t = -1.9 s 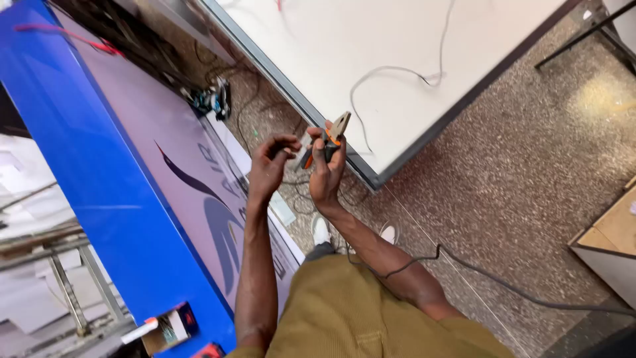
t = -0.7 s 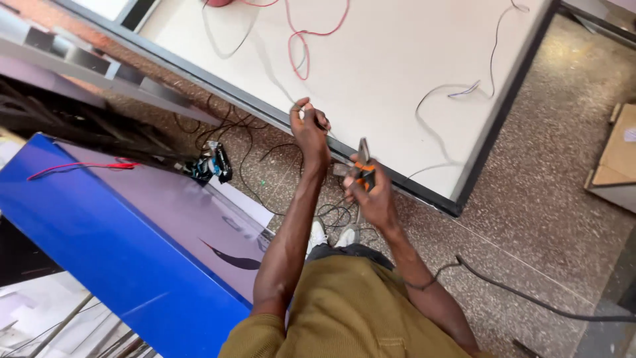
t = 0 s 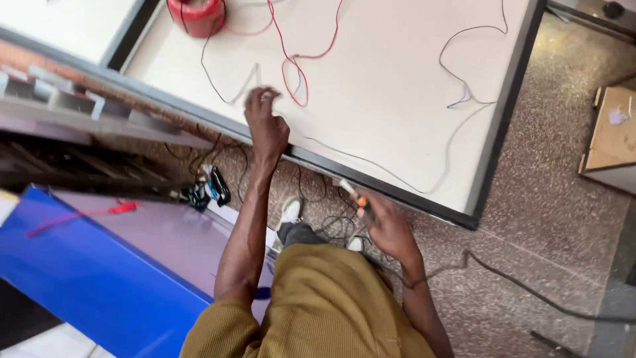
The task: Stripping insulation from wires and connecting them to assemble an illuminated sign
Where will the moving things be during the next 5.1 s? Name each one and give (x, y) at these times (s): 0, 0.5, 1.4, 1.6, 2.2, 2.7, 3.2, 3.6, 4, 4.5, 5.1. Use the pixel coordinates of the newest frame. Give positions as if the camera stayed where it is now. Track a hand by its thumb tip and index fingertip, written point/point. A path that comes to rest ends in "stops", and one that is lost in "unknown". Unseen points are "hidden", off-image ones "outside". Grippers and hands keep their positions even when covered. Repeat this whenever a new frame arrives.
pliers with orange and black handles: (360, 201) (304, 135) (242, 97) (247, 100) stops
coil of red wire: (196, 13) (196, 13) (209, 5) (209, 9) (230, 3) (255, 1) (381, 50) (411, 102) (404, 96) stops
long black wire: (268, 93) (263, 71) (196, 35) (196, 35) (196, 35) (196, 35) (196, 35) (196, 35) (196, 35) (196, 35) (248, 63)
left hand: (275, 120)/(281, 95) (293, 119)/(304, 119) (186, 5)/(176, 14) (191, 1)/(162, 8) outside outside (303, 92)/(317, 88) (284, 97)/(300, 95) (289, 97)/(300, 94) (217, 37)/(199, 12) (248, 77)/(260, 72)
right hand: (355, 213)/(353, 191) (291, 140)/(297, 129) (245, 115)/(243, 96) (208, 92)/(199, 82) (213, 49)/(210, 25) (238, 35)/(241, 18) (352, 72)/(370, 60) (397, 125)/(402, 103) (382, 125)/(385, 105) (286, 103)/(296, 92) (272, 70)/(278, 69)

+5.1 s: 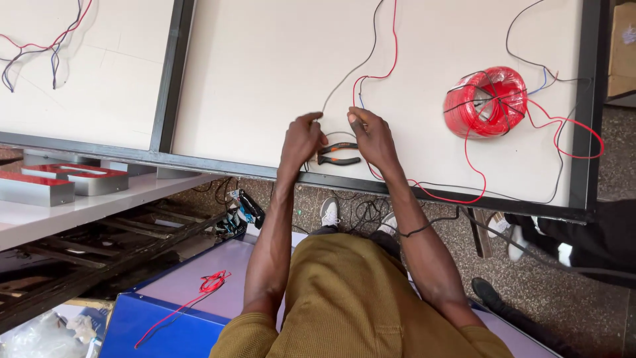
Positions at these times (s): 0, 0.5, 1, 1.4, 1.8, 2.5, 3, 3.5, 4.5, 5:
pliers with orange and black handles: (329, 154) (329, 154) (338, 149) (337, 152) (439, 120) (403, 113) (407, 114) (408, 114) (392, 118) (375, 121)
long black wire: (322, 113) (369, 117) (307, 103) (292, 87) (321, 101) (349, 88) (345, 81) stops
left hand: (318, 125)/(324, 113) (361, 129)/(364, 144) (302, 110)/(310, 113) (288, 87)/(296, 93) (312, 115)/(324, 102) (345, 95)/(350, 91) (357, 92)/(345, 81) (334, 94)/(337, 85) (338, 92)/(343, 93) (339, 90)/(344, 92)
right hand: (351, 115)/(350, 108) (376, 96)/(372, 82) (341, 144)/(335, 139) (335, 164)/(335, 142) (457, 120)/(436, 96) (396, 123)/(394, 116) (403, 128)/(412, 109) (409, 127)/(412, 108) (388, 133)/(381, 119) (371, 134)/(365, 126)

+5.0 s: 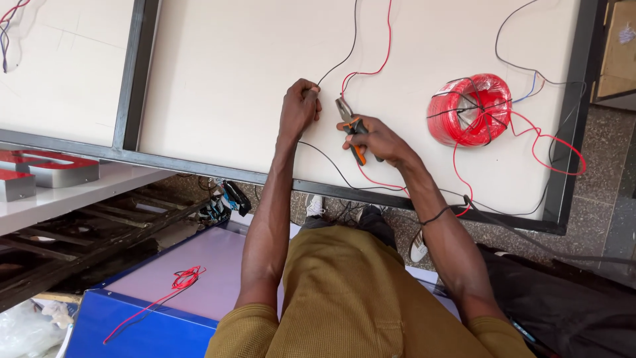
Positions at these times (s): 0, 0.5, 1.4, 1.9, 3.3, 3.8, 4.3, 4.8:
pliers with orange and black handles: (351, 124) (345, 136) (392, 131) (401, 140) (401, 140) (401, 140) (401, 140) (393, 132)
long black wire: (317, 86) (312, 83) (289, 89) (280, 98) (351, 141) (324, 113) (335, 144) (264, 105)
left hand: (314, 90)/(320, 91) (309, 89)/(314, 81) (291, 84)/(291, 71) (276, 89)/(286, 77) (348, 137)/(340, 134) (303, 92)/(292, 100) (336, 138)/(332, 139) (263, 95)/(264, 86)
right hand: (345, 139)/(340, 129) (341, 151)/(331, 138) (386, 144)/(388, 127) (318, 174)/(306, 155) (363, 149)/(359, 147) (390, 165)/(385, 161) (408, 190)/(400, 173) (378, 141)/(388, 120)

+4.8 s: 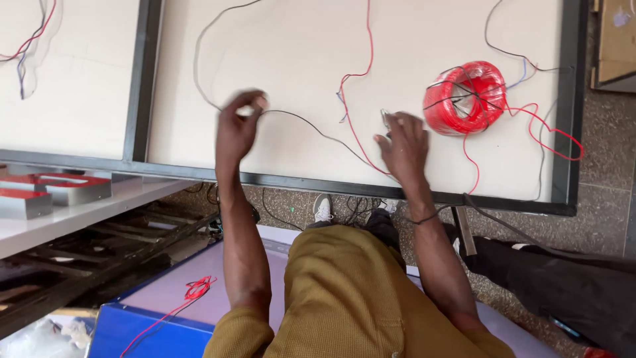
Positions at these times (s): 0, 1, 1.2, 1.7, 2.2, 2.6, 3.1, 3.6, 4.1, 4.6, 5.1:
pliers with orange and black handles: (392, 127) (342, 149) (339, 144) (338, 116) (345, 130) (379, 107) (369, 105) (360, 108) (361, 108) (373, 99) (372, 98)
long black wire: (265, 109) (299, 106) (301, 110) (320, 106) (307, 101) (315, 77) (334, 60) (328, 67) (316, 69) (335, 72) (325, 68)
short blue and black lead wire: (343, 103) (343, 103) (343, 103) (343, 103) (343, 103) (343, 103) (343, 77) (345, 77) (341, 87) stops
left hand: (264, 100)/(264, 92) (297, 110)/(303, 111) (301, 112)/(306, 116) (316, 114)/(322, 113) (304, 110)/(312, 98) (327, 102)/(336, 81) (337, 84)/(336, 76) (336, 91)/(343, 84) (323, 75)/(319, 64) (338, 93)/(341, 86) (341, 90)/(338, 88)
right hand: (377, 137)/(385, 116) (342, 163)/(334, 147) (340, 158)/(334, 139) (338, 132)/(335, 118) (347, 141)/(340, 131) (374, 117)/(371, 108) (362, 114)/(361, 104) (356, 122)/(357, 107) (358, 120)/(358, 108) (369, 109)/(371, 98) (367, 108)/(372, 96)

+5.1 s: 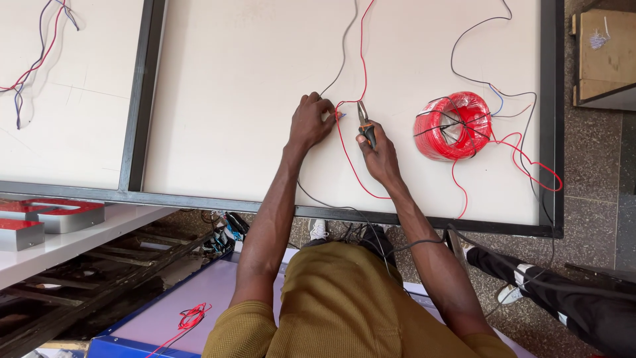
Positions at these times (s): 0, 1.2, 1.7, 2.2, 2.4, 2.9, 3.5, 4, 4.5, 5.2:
pliers with orange and black handles: (366, 125) (367, 125) (368, 126) (369, 137) (369, 137) (369, 137) (369, 137) (369, 137) (373, 135) (405, 124)
long black wire: (320, 96) (332, 100) (299, 96) (303, 98) (292, 92) (285, 88) (312, 109) (312, 102) (306, 108) (310, 111)
long red wire strand: (340, 103) (334, 108) (322, 104) (336, 106) (357, 114) (358, 117) (366, 104) (357, 110) stops
short blue and black lead wire: (339, 114) (334, 113) (324, 116) (327, 118) (328, 120) (333, 115) (338, 122) (330, 126) (331, 116) (331, 116)
left hand: (335, 117)/(332, 115) (344, 126)/(335, 118) (312, 103)/(312, 109) (318, 102)/(319, 113) (305, 89)/(310, 100) (287, 85)/(297, 96) (326, 119)/(324, 119) (312, 100)/(312, 101) (302, 115)/(308, 104) (308, 114)/(309, 116)
right hand: (360, 135)/(365, 123) (363, 136)/(366, 123) (365, 136)/(371, 118) (335, 136)/(325, 128) (381, 128)/(374, 122) (392, 138)/(385, 131) (353, 130)/(342, 122) (373, 156)/(362, 141) (385, 143)/(384, 127) (397, 135)/(392, 117)

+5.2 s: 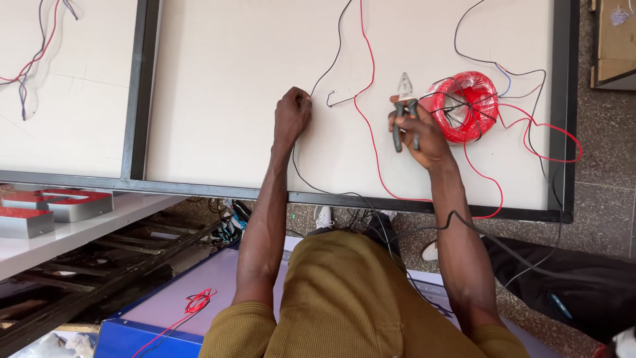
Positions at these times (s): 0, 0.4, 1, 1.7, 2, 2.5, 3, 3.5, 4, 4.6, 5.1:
pliers with orange and black handles: (405, 107) (341, 126) (328, 100) (334, 87) (329, 85) (324, 94) (321, 90) (329, 91) (330, 102) (323, 158) (323, 158)
long black wire: (309, 96) (311, 93) (312, 88) (317, 88) (313, 79) (307, 74) (306, 81) (315, 91) (306, 72) (310, 80) (328, 86)
long red wire strand: (355, 97) (355, 97) (355, 97) (355, 97) (355, 97) (355, 97) (355, 97) (355, 97) (355, 97) (367, 79) (359, 68)
short blue and black lead wire: (330, 102) (330, 102) (330, 102) (330, 102) (330, 102) (330, 102) (330, 102) (330, 102) (330, 102) (285, 112) (278, 120)
left hand: (307, 100)/(308, 102) (305, 100)/(310, 95) (306, 98)/(312, 77) (308, 101)/(307, 93) (293, 93)/(306, 89) (276, 72)/(288, 64) (283, 75)/(298, 72) (303, 97)/(311, 99) (302, 83)/(306, 74) (310, 86)/(313, 85) (331, 91)/(334, 84)
right hand: (397, 119)/(393, 100) (343, 147)/(333, 133) (325, 117)/(322, 102) (327, 108)/(332, 87) (325, 103)/(338, 81) (315, 106)/(310, 93) (321, 95)/(313, 93) (321, 110)/(320, 94) (324, 117)/(321, 91) (344, 94)/(360, 73) (337, 86)/(326, 89)

